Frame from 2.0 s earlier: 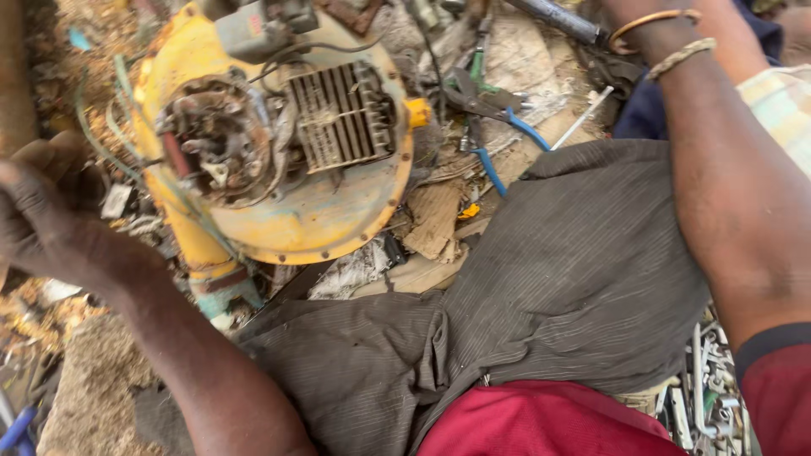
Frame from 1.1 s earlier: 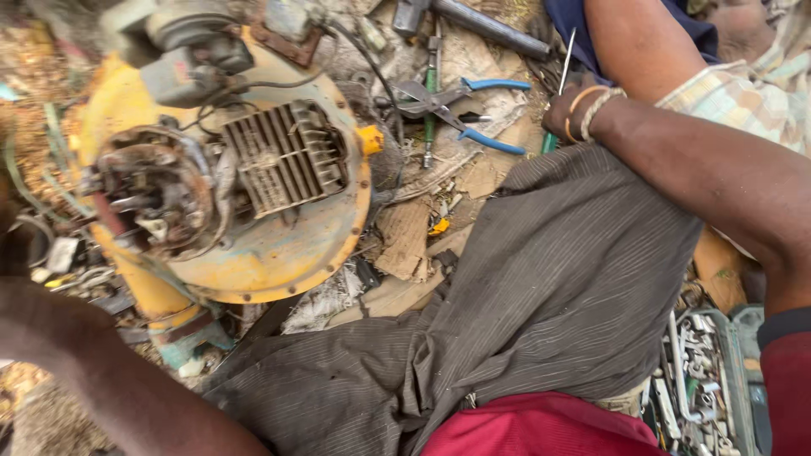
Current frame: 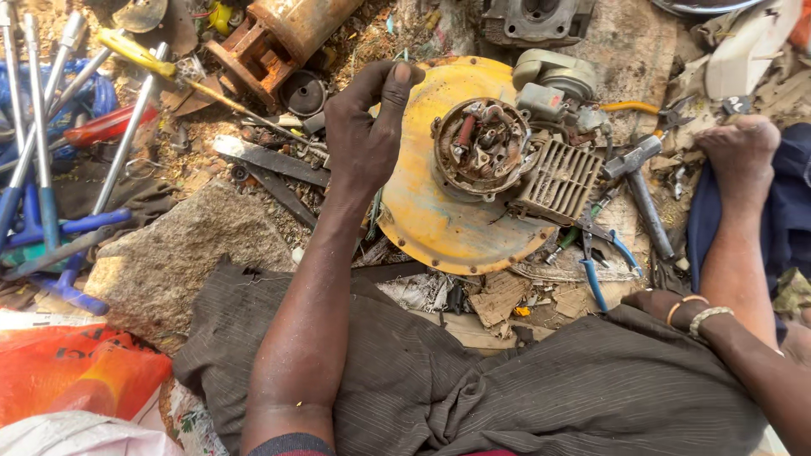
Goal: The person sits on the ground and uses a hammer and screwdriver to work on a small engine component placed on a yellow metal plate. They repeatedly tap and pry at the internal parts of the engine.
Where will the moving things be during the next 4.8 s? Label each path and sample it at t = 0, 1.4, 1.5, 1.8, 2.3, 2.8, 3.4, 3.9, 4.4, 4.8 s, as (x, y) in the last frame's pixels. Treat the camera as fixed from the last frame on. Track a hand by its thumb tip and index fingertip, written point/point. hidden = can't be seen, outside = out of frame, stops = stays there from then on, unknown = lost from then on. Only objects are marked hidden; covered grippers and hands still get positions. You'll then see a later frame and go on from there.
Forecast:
green-handled screwdriver: hidden (442, 71) (445, 70) (479, 75) (484, 77) (507, 78) (450, 73) (480, 68) (468, 47) (490, 91)
small engine on yellow metal plate: (484, 165) (484, 165) (484, 165) (484, 165) (463, 158) (455, 162) (448, 156) (458, 158) (450, 155) (438, 163)
left hand: (406, 73)/(413, 71) (454, 140)/(457, 122) (455, 141)/(455, 123) (459, 139)/(455, 119) (464, 175)/(479, 98) (458, 159)/(481, 113) (453, 188)/(471, 111) (444, 157)/(465, 120) (445, 160)/(463, 120) (440, 144)/(444, 112)
right hand: (697, 142)/(699, 132) (529, 82)/(526, 38) (528, 80)/(527, 37) (562, 66)/(567, 24) (550, 60)/(565, 17) (566, 36)/outside (522, 30)/outside (543, 32)/outside (521, 12)/outside (624, 120)/(640, 88)

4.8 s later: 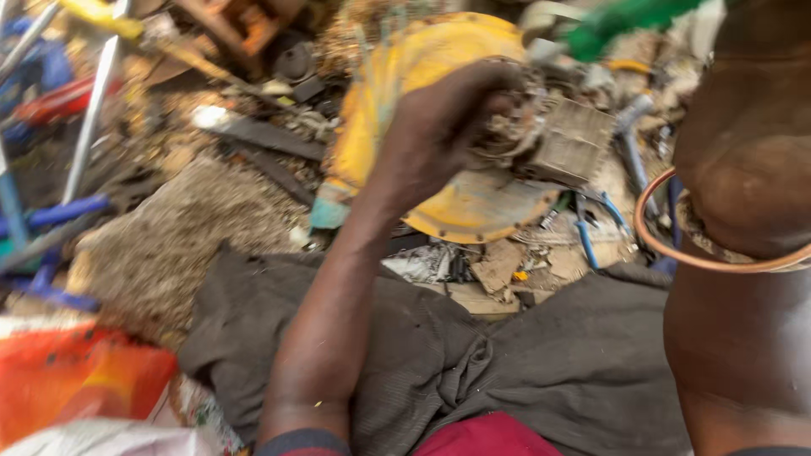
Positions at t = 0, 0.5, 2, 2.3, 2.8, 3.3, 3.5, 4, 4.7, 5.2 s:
green-handled screwdriver: (585, 41) outside outside outside outside outside (478, 3) (572, 46) (599, 69) (588, 34)
metal hammer: (632, 158) (624, 148) (590, 24) outside (710, 44) (741, 89) (663, 123) (594, 214) stops
left hand: (488, 109)/(497, 73) (409, 40)/(395, 24) (326, 6)/outside (324, 6)/outside (337, 11)/outside (447, 59)/(462, 14) (471, 79)/(488, 42) (520, 109)/(536, 56) (541, 117)/(552, 69) (516, 98)/(536, 51)
right hand: (704, 71)/(714, 39) (610, 158)/(639, 139) (594, 71)/(608, 41) (657, 69)/(657, 52) (604, 104)/(626, 88) (714, 117)/(723, 117) (647, 136)/(665, 135) (665, 70)/(649, 50) (582, 66)/(580, 27) (581, 45)/(584, 5)

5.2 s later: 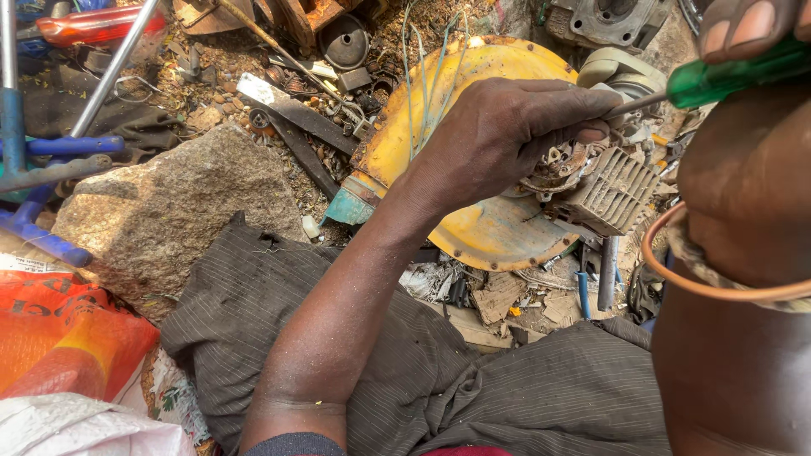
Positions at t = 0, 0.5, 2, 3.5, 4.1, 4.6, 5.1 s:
green-handled screwdriver: (682, 89) (684, 68) (655, 38) (683, 83) (656, 59) (684, 55) (665, 76)
left hand: (583, 134)/(622, 93) (591, 124)/(619, 94) (566, 132)/(579, 101) (587, 138)/(598, 109) (582, 137)/(581, 106) (579, 132)/(588, 97) (574, 141)/(577, 110)
right hand: (678, 97)/(682, 60) (664, 25)/outside outside (745, 66)/(730, 51) (684, 7)/outside (710, 125)/(715, 103) (736, 134)/(740, 109)

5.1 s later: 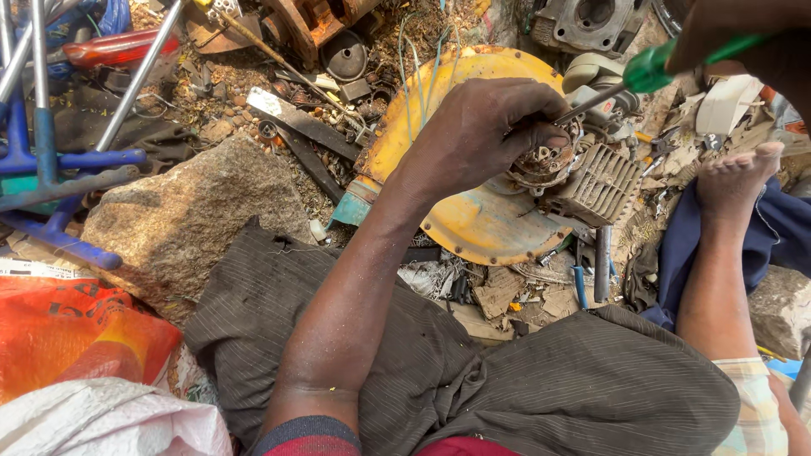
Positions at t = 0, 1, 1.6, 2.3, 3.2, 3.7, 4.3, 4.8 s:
green-handled screwdriver: (639, 76) (643, 69) (658, 59) (640, 83) (666, 60) (681, 51) (678, 48) (645, 60)
left hand: (561, 137)/(562, 109) (563, 131)/(571, 106) (563, 132)/(576, 104) (558, 140)/(567, 117) (559, 129)/(561, 107) (513, 131)/(534, 130) (529, 151)/(535, 131) (531, 159)/(529, 129)
right hand: (703, 125)/(707, 103) (662, 92)/(664, 54) (654, 82)/(661, 56) (641, 39)/(663, 24) (717, 130)/(733, 132) (726, 133)/(732, 134) (708, 135)/(729, 129) (590, 69)/(617, 40)

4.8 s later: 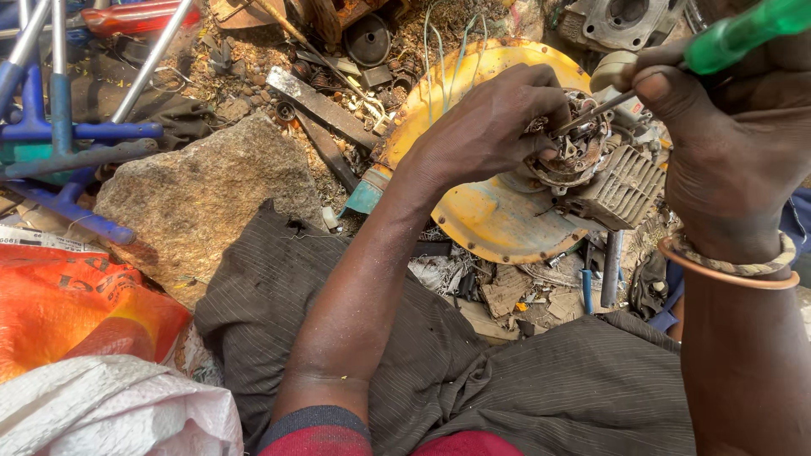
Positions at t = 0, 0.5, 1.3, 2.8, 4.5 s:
green-handled screwdriver: (697, 57) (714, 64) (786, 163) hidden hidden
small engine on yellow metal plate: (526, 155) (526, 155) (526, 155) (572, 231) (580, 199)
left hand: (555, 157)/(556, 126) (554, 155)/(561, 128) (566, 148)/(546, 124) (630, 155)/(614, 133) (569, 113)/(579, 90)
right hand: (636, 64)/(668, 35) (639, 100)/(670, 63) (744, 155)/(757, 148) (810, 216)/outside outside

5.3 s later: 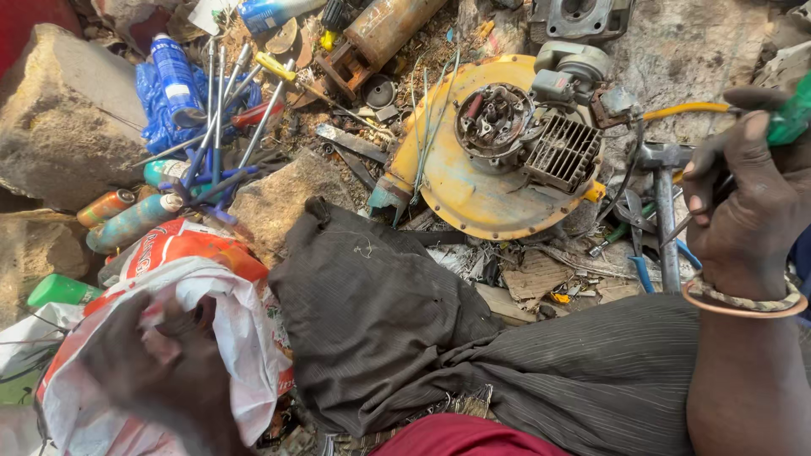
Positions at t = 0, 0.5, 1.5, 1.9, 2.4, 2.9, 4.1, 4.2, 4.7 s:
green-handled screwdriver: (760, 147) (774, 132) (672, 87) (532, 59) (525, 58) (505, 65) (516, 74) (515, 76) (509, 59)
small engine on yellow metal plate: (502, 149) (510, 150) (494, 155) (484, 151) (484, 155) (485, 152) (489, 156) stops
left hand: (183, 302)/(159, 303) (471, 64)/(498, 82) (476, 163)/(486, 105) (484, 158)/(493, 104) (487, 160)/(493, 106) (493, 164)/(495, 95) (500, 164)/(502, 100) stops
right hand: (763, 124)/(728, 125) outside/(763, 142) (762, 59)/(726, 73) (579, 20)/(571, 30) (564, 21)/(556, 32) (540, 42)/(536, 52) (551, 39)/(543, 57) (550, 45)/(542, 62) (527, 43)/(524, 61)

